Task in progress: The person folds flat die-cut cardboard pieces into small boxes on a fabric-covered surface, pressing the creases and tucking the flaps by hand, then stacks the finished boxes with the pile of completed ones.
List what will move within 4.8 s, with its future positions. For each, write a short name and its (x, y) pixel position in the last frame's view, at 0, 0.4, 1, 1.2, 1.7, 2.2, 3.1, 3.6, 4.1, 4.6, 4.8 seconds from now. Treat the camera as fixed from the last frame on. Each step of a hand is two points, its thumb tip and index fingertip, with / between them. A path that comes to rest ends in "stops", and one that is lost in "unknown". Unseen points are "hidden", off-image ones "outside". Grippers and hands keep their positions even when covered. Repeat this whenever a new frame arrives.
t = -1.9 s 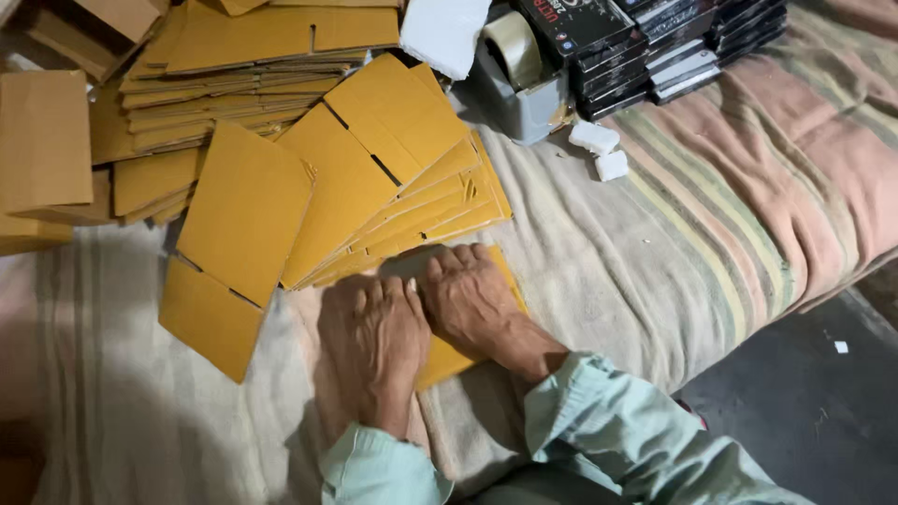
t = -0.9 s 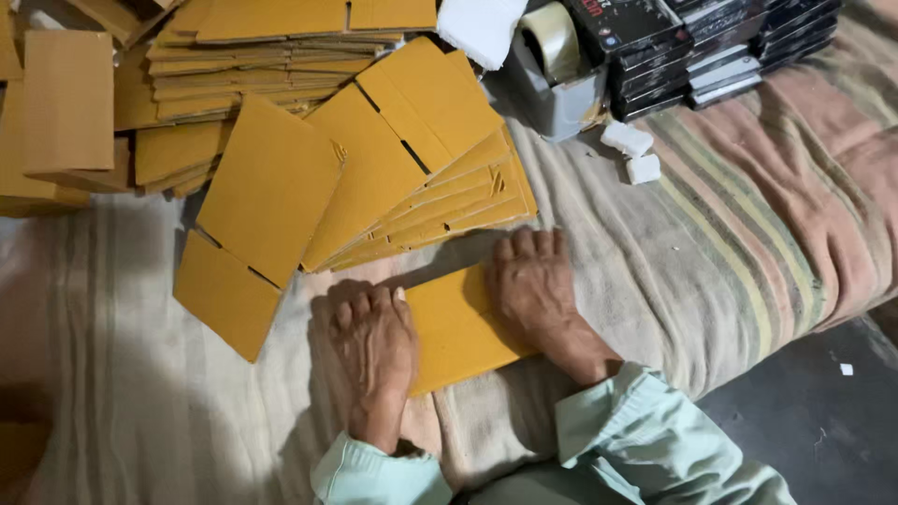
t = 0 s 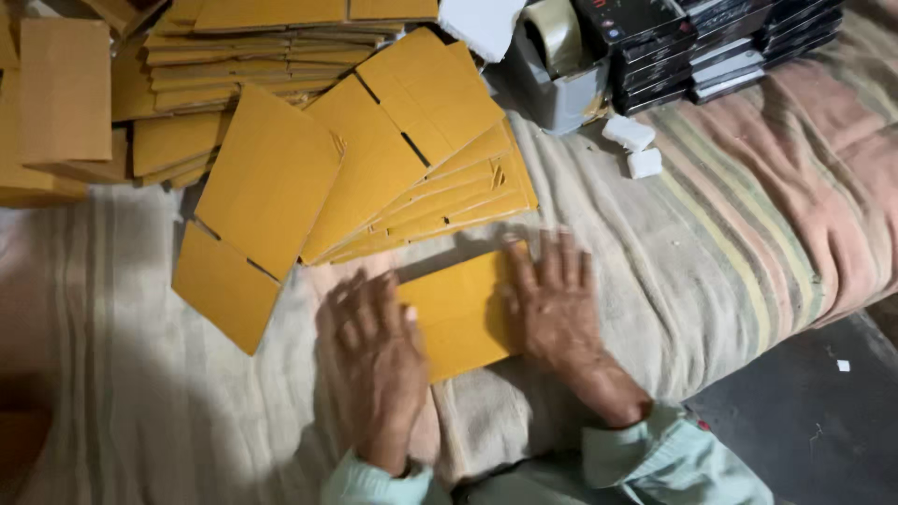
left hand: (414, 313)/(388, 275) (440, 307)/(411, 265) (418, 330)/(392, 286) (434, 330)/(408, 290) (446, 348)/(417, 307) (454, 374)/(424, 307) (457, 374)/(436, 304) (444, 310)/(419, 276) (429, 262)/(418, 276) (440, 264)/(431, 248) (438, 264)/(431, 273)
right hand: (504, 289)/(512, 236) (475, 301)/(484, 248) (479, 318)/(488, 260) (474, 327)/(488, 268) (473, 354)/(485, 283) (479, 360)/(470, 282) (470, 359)/(459, 295) (461, 313)/(462, 261) (458, 261)/(470, 256) (448, 272)/(457, 264) (449, 264)/(464, 261)

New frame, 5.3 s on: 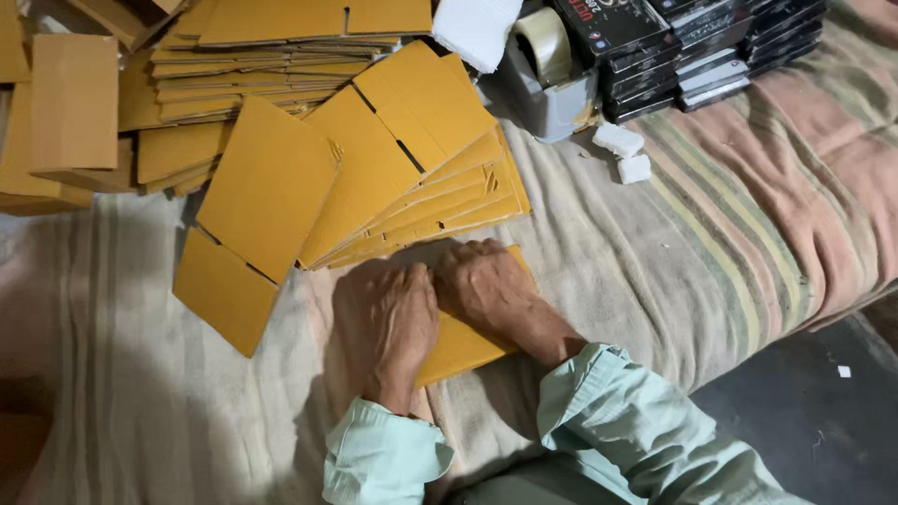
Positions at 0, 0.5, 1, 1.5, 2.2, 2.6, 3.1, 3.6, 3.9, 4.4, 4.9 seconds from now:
left hand: (428, 277)/(423, 278) (430, 277)/(422, 283) (428, 277)/(422, 280) (430, 279)/(420, 285) (414, 275)/(407, 283) (434, 280)/(429, 282) (424, 276)/(418, 280) (412, 293)/(402, 262) (422, 293)/(404, 264) (422, 299)/(404, 263) (427, 314)/(415, 273)
right hand: (440, 283)/(451, 275) (440, 286)/(456, 272) (440, 289)/(450, 273) (444, 282)/(459, 269) (460, 267)/(470, 262) (445, 287)/(456, 276) (451, 275)/(466, 267) (463, 267)/(473, 252) (451, 292)/(464, 244) (475, 290)/(471, 243) (464, 311)/(467, 260)

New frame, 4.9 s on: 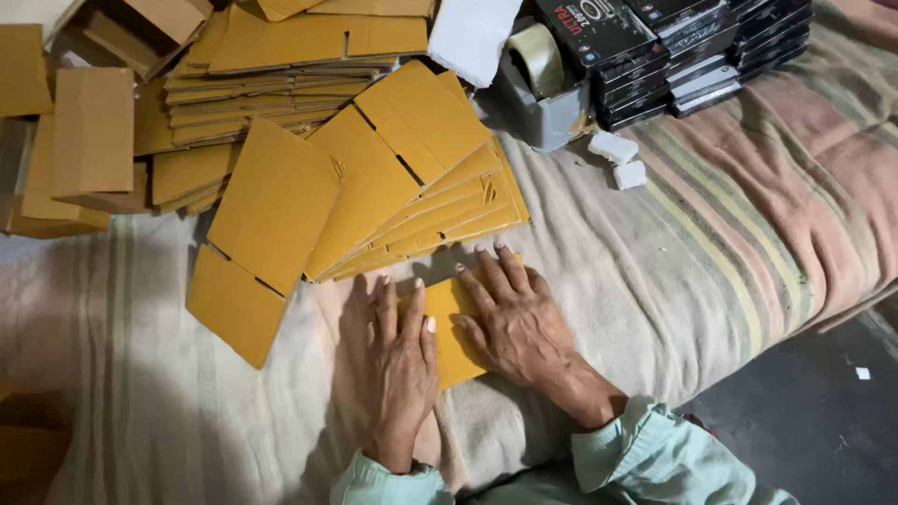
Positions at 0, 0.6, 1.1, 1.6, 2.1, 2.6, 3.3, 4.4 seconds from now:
left hand: (431, 323)/(418, 283) (469, 389)/(433, 312) (462, 387)/(421, 307) (444, 390)/(404, 314) (445, 386)/(399, 323) (430, 320)/(406, 282) (424, 282)/(417, 292) (428, 281)/(405, 286)
right hand: (467, 319)/(468, 268) (482, 383)/(454, 287) (476, 376)/(462, 283) (488, 373)/(477, 279) (498, 372)/(489, 282) (470, 326)/(463, 270) (452, 284)/(469, 282) (446, 279)/(473, 274)

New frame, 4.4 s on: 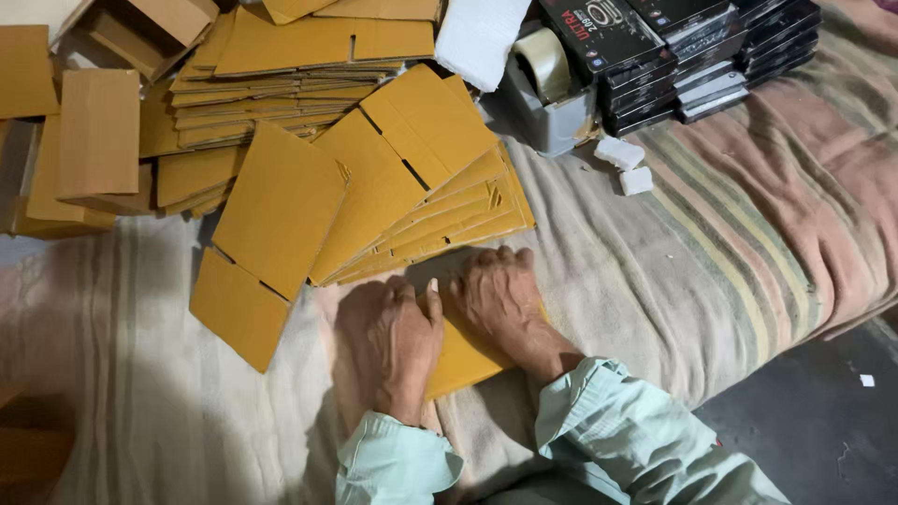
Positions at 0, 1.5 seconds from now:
left hand: (432, 284)/(408, 289) (406, 320)/(376, 292)
right hand: (450, 283)/(477, 278) (485, 290)/(499, 239)

